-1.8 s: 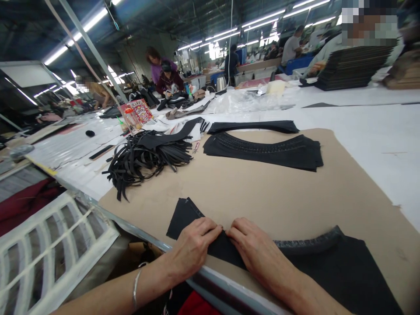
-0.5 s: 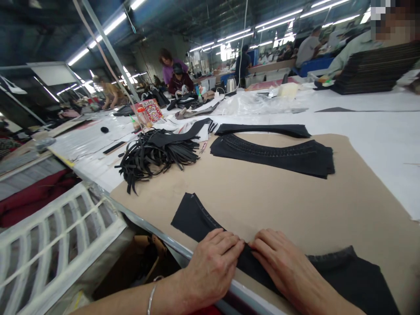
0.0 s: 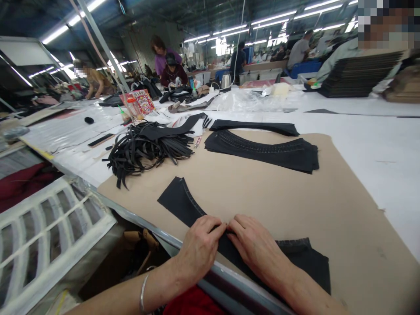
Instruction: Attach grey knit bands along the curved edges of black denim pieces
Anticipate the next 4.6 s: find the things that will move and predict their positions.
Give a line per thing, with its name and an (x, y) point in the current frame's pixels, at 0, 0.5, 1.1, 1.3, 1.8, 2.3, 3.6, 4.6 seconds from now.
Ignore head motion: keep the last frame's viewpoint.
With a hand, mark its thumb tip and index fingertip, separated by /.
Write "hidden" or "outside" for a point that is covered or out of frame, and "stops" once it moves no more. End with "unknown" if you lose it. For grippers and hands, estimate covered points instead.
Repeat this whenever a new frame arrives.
black curved denim piece with folded edge: (230, 249) (235, 254) (238, 252) (235, 250) (241, 253) (242, 252) stops
left hand: (217, 235)/(230, 228) (219, 243)/(235, 234) (233, 251)/(253, 241) (236, 256)/(256, 244) (241, 255)/(263, 247) (262, 253)/(282, 248) (278, 253)/(293, 257) (278, 259)/(296, 250)
right hand: (234, 235)/(230, 237) (251, 244)/(246, 249) (263, 251)/(260, 256) (265, 251)/(262, 256) (283, 254)/(282, 261) (288, 256)/(285, 256) (303, 254)/(300, 255) (315, 256)/(312, 261)

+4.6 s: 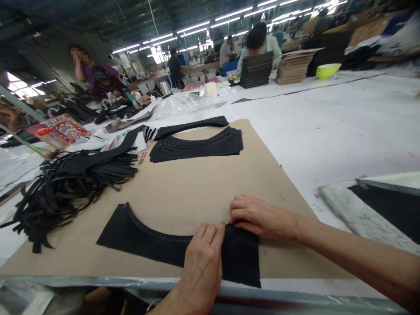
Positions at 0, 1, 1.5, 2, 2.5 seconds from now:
left hand: (214, 243)/(227, 227) (223, 240)/(234, 223) (224, 241)/(237, 223) (222, 241)/(237, 223) (225, 243)/(231, 223)
right hand: (236, 225)/(235, 230) (249, 222)/(236, 228) (256, 214)/(242, 218) (261, 233)/(237, 222) (260, 232)/(236, 220)

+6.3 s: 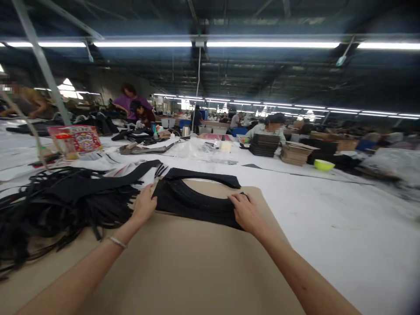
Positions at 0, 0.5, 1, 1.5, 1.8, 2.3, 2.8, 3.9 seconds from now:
left hand: (155, 195)/(155, 185) (200, 253)/(203, 243) (269, 314)/(275, 305) (267, 314)/(274, 304) (265, 312)/(273, 304) (263, 311)/(273, 304) (263, 312)/(272, 303) (260, 309)/(271, 302)
right hand: (239, 207)/(228, 199) outside outside outside outside outside outside outside

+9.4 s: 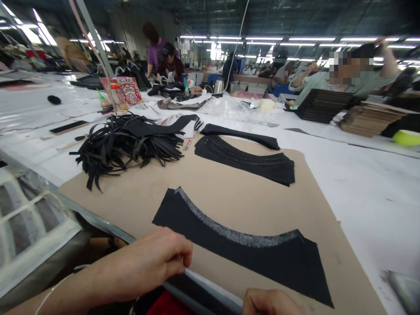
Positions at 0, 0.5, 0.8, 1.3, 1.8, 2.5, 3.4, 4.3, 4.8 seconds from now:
narrow black fabric strip: (198, 296) (231, 270) (239, 249) (239, 240) (235, 237) (233, 237) (227, 243) stops
left hand: (185, 266)/(186, 278) (212, 254)/(211, 265) (224, 235)/(222, 239) (225, 229)/(225, 231) (221, 226)/(221, 229) (216, 224)/(218, 228) (215, 232)/(223, 235) (214, 235)/(220, 237) (216, 235)/(225, 236)

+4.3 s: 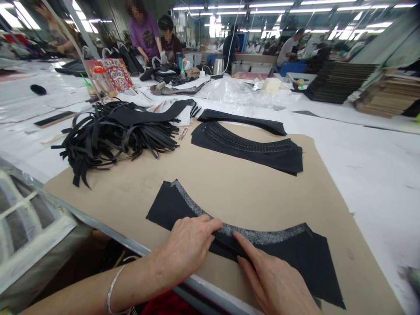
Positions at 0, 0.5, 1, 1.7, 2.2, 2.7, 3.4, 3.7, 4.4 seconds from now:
narrow black fabric strip: (227, 242) (228, 241) (228, 241) (230, 243) (232, 245) (234, 241) (234, 237) stops
left hand: (211, 234)/(218, 234) (213, 233)/(224, 233) (213, 233)/(224, 230) (211, 233)/(223, 225) (211, 235)/(214, 225) (217, 229)/(214, 233) (217, 224)/(215, 230) stops
right hand: (247, 259)/(234, 235) (246, 258)/(234, 234) (247, 260)/(233, 234) (250, 262)/(239, 240) (250, 261)/(248, 254) (255, 240)/(257, 253) (254, 236)/(255, 248) stops

